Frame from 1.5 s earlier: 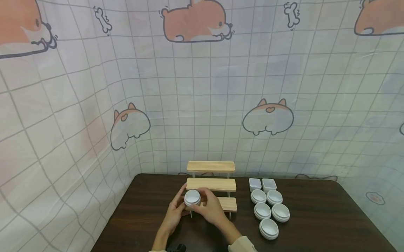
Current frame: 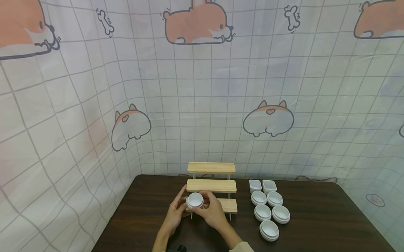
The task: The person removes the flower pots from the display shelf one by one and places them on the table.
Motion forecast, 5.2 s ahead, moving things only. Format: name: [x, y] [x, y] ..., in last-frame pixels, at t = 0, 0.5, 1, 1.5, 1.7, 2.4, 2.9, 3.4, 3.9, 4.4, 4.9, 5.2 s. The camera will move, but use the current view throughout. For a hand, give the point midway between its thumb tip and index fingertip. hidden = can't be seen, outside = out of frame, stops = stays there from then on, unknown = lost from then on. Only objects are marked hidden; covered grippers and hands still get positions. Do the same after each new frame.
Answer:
round white ceramic flower pot: [195, 201] [199, 204] [206, 207] [215, 211] [218, 212] [230, 214] [236, 214] [244, 215] [254, 216] [264, 219] [274, 221] [280, 222]
right hand: [195, 197] [199, 200] [205, 203] [214, 206] [217, 207] [228, 209] [234, 210] [241, 211] [252, 211] [261, 214] [271, 215] [277, 216]

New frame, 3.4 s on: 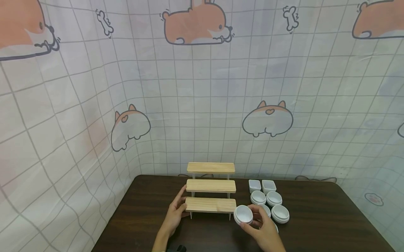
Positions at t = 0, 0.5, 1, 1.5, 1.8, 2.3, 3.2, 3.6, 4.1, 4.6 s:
round white ceramic flower pot: [243, 215] [253, 216] [263, 218] [274, 221] [279, 221] [285, 225] [289, 229] stops
right hand: [241, 211] [251, 211] [260, 214] [270, 215] [276, 216] [281, 219] [286, 225] stops

